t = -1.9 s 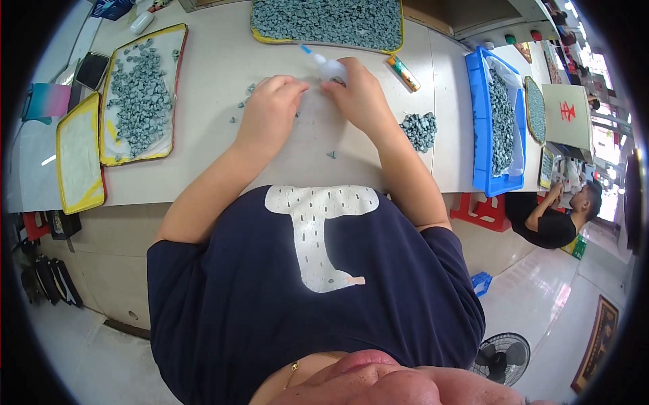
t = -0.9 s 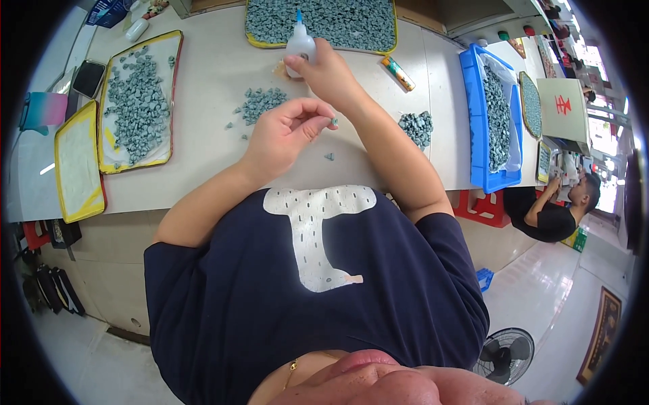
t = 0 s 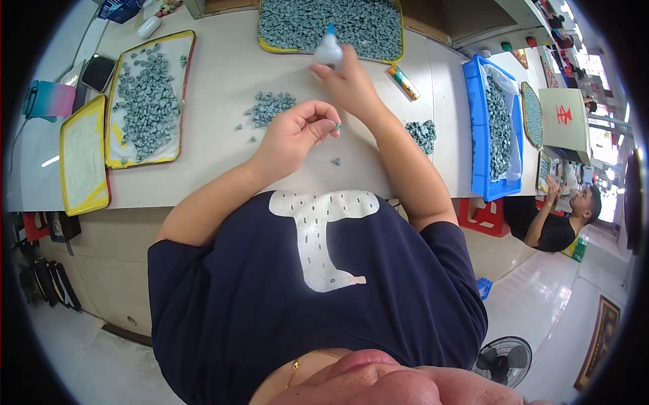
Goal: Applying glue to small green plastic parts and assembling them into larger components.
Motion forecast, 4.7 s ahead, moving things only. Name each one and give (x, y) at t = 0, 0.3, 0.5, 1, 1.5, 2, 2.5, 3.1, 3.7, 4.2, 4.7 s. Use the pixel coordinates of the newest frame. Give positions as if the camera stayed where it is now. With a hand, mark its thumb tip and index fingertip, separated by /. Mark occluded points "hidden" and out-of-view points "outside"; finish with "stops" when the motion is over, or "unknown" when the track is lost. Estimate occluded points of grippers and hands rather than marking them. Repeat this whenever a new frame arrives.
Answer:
white glue bottle with blue nozzle: (328, 52) (375, 72) (381, 101) (379, 118) (377, 117) (375, 93) (357, 98) stops
small orange patterned paper: (338, 77) (352, 78) stops
small green plastic cone: (338, 128) (332, 110) (333, 108) (324, 106) (322, 107) (330, 110) (331, 110) (332, 112) (328, 113) (331, 112) (323, 113)
small green plastic cap: hidden hidden hidden hidden hidden hidden hidden hidden (340, 120) (336, 111) (331, 110)
left hand: (330, 120)/(335, 122) (325, 107)/(332, 110) (327, 105)/(333, 107) (322, 104)/(323, 101) (318, 104)/(321, 103) (326, 107)/(333, 110) (326, 107)/(333, 110) (328, 109)/(335, 112) (321, 107)/(330, 110) stops
right hand: (312, 68)/(331, 57) (361, 81)/(370, 68) (376, 114)/(384, 91) (378, 127)/(382, 103) (374, 125)/(373, 103) (370, 103)/(379, 85) (376, 108)/(381, 86) (381, 133)/(377, 122) (344, 129)/(344, 116) (345, 119)/(344, 108) (338, 117)/(339, 111)

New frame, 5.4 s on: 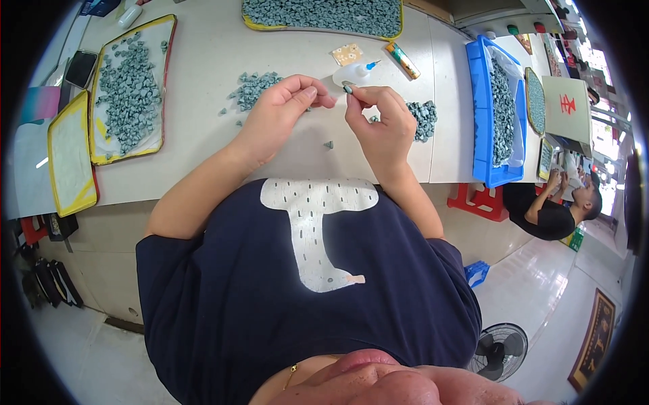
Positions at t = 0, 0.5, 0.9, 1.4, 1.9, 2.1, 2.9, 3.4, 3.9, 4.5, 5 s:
small green plastic cone: (325, 118) (335, 135) (343, 144) hidden hidden hidden (365, 145) (371, 146) (379, 158) (371, 151) (338, 141)
small green plastic cap: (348, 89) (388, 109) (398, 120) (400, 128) (403, 135) (404, 138) (371, 142) (374, 144) (381, 156) (373, 151) (341, 140)
left hand: (315, 89)/(325, 90) (328, 123)/(336, 117) (335, 143)/(343, 137) (349, 153)/(353, 150) (352, 169)/(357, 163) (351, 170)/(356, 164) (355, 141)/(361, 138) (365, 150)/(363, 141) (377, 164)/(374, 158) (364, 158)/(373, 155) (328, 139)/(329, 130)
right hand: (352, 98)/(356, 92) (393, 119)/(398, 114) (401, 130)/(407, 127) unknown

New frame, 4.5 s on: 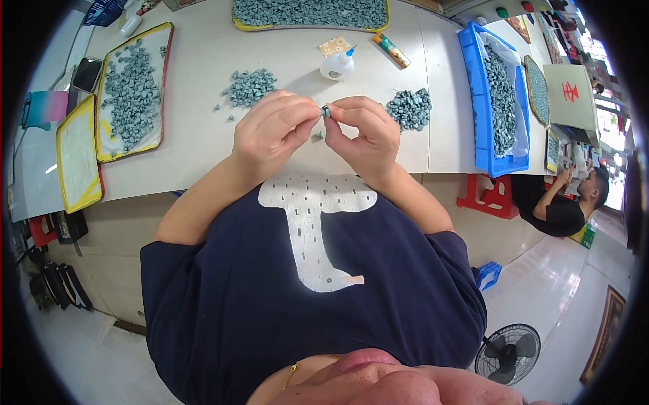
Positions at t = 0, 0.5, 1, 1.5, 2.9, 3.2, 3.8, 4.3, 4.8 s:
white glue bottle with blue nozzle: (338, 66) (338, 66) (334, 67) (359, 84) (353, 95) (366, 70) (349, 68) stops
small green plastic cone: (323, 111) (302, 113) (302, 113) hidden hidden hidden hidden hidden hidden
small green plastic cap: (327, 111) (305, 111) (305, 111) hidden hidden hidden hidden hidden hidden
small green plastic cone: hidden hidden hidden hidden (271, 93) (276, 93) (292, 103) (301, 104) (295, 95)
small green plastic cap: hidden hidden hidden hidden hidden (355, 106) (355, 106) (359, 108) (310, 100)
left hand: (314, 117)/(316, 108) (289, 110)/(290, 101) (285, 101)/(289, 92) (298, 99)/(307, 97) (268, 92)/(271, 89) (272, 94)/(276, 93) (287, 102)/(292, 101) (296, 101)/(301, 103) (287, 92)/(294, 93)
right hand: (327, 118)/(333, 114) (348, 106)/(347, 93) (331, 78)/(347, 58) (345, 93)/(360, 68) (341, 95)/(324, 73) (343, 81)/(346, 53) (349, 75)/(357, 56) (353, 110)/(351, 100) (313, 105)/(312, 93)

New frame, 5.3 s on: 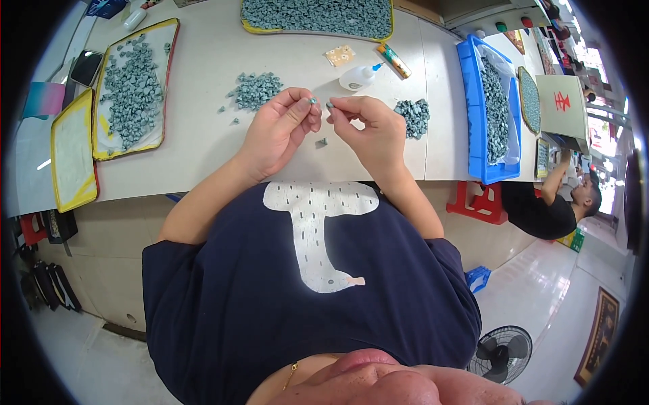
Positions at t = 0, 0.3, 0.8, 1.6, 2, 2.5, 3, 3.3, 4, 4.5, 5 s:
white glue bottle with blue nozzle: (358, 78) (358, 78) (358, 78) (358, 78) (358, 78) (360, 78) (367, 86) (367, 86) (368, 90) stops
small green plastic cone: (312, 100) (312, 98) (311, 99) (326, 113) (327, 132) stops
small green plastic cap: (330, 105) (316, 97) (314, 98) (329, 113) (330, 131) stops
left hand: (304, 100)/(313, 100) (301, 100)/(311, 96) (293, 101)/(302, 97) (322, 121)/(323, 113) (305, 117)/(308, 108) (283, 110)/(293, 96) (298, 101)/(298, 59) (247, 85)/(298, 40) (264, 67)/(276, 39) (281, 98)/(287, 95) (283, 96)/(279, 97)
right hand: (335, 114)/(332, 101) (323, 106)/(322, 93) (313, 106)/(313, 94) (337, 123)/(332, 112) (360, 118)/(356, 102) (361, 83)/(376, 69) (363, 89)/(378, 86) (360, 92)/(377, 87) (361, 97)/(376, 85) (359, 99)/(372, 84) (358, 102)/(371, 87)

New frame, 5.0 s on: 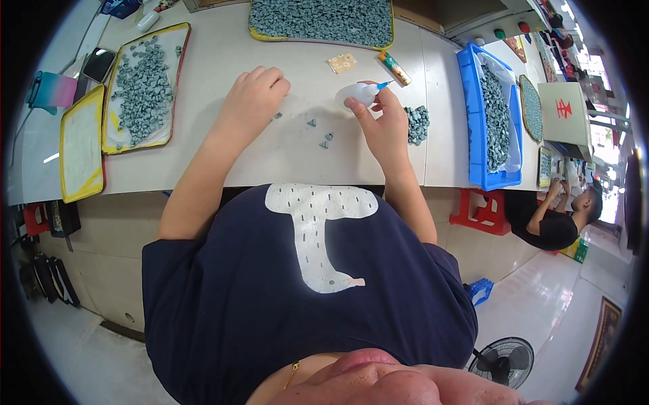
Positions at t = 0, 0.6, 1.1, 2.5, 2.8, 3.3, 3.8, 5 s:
white glue bottle with blue nozzle: (358, 95) (357, 97) (370, 98) (337, 97) (352, 85) (341, 82) stops
small green plastic cone: hidden hidden (313, 106) (281, 95) (279, 94) (299, 98) (294, 98) (290, 103)
small green plastic cap: hidden hidden hidden hidden hidden hidden (364, 120) (306, 112)
left hand: (281, 95)/(277, 95) (286, 122)/(285, 112) (304, 103)/(310, 110) (277, 94)/(278, 99) (273, 93)/(277, 98) (288, 95)/(297, 97) (284, 97)/(292, 96) (280, 103)/(288, 102)
right hand: (348, 100)/(361, 87) (347, 102)/(362, 90) (356, 105)/(367, 88) (336, 105)/(332, 83) (341, 95)/(345, 73) (334, 91)/(346, 71) (365, 122)/(365, 114) (310, 118)/(308, 102)

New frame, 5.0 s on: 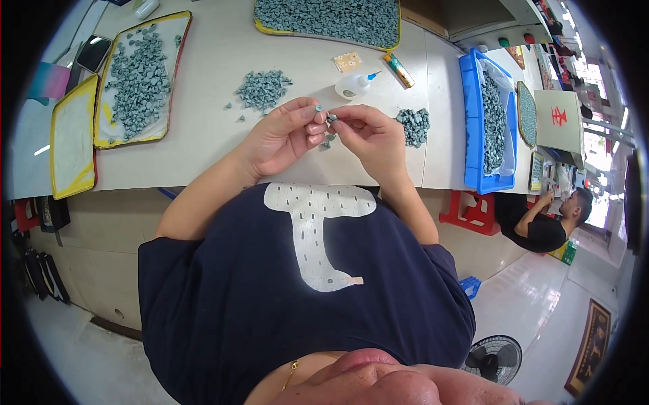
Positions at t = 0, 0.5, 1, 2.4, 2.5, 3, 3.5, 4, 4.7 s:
white glue bottle with blue nozzle: (354, 85) (354, 85) (354, 85) (354, 85) (354, 85) (354, 85) (354, 85) (359, 86) (374, 102)
small green plastic cone: (318, 108) (318, 109) (313, 109) (337, 116) (338, 116) (333, 120) (324, 126) (317, 130) (317, 130)
small green plastic cap: (332, 117) (322, 107) (316, 107) (341, 115) (342, 115) (336, 120) (327, 125) (319, 129) (319, 129)
left hand: (309, 107)/(316, 106) (309, 108)/(318, 108) (303, 105)/(311, 105) (328, 121)/(327, 111) (328, 128)/(327, 114) (323, 137)/(329, 126) (310, 126)/(311, 116) (289, 99)/(289, 92) (311, 102)/(319, 102)
right hand: (335, 124)/(335, 108) (332, 116)/(327, 103) (325, 115)/(321, 105) (341, 121)/(345, 115) (341, 123)/(345, 113) (339, 126)/(338, 116) (360, 120)/(357, 110) (364, 93)/(370, 81) (361, 109)/(375, 84)

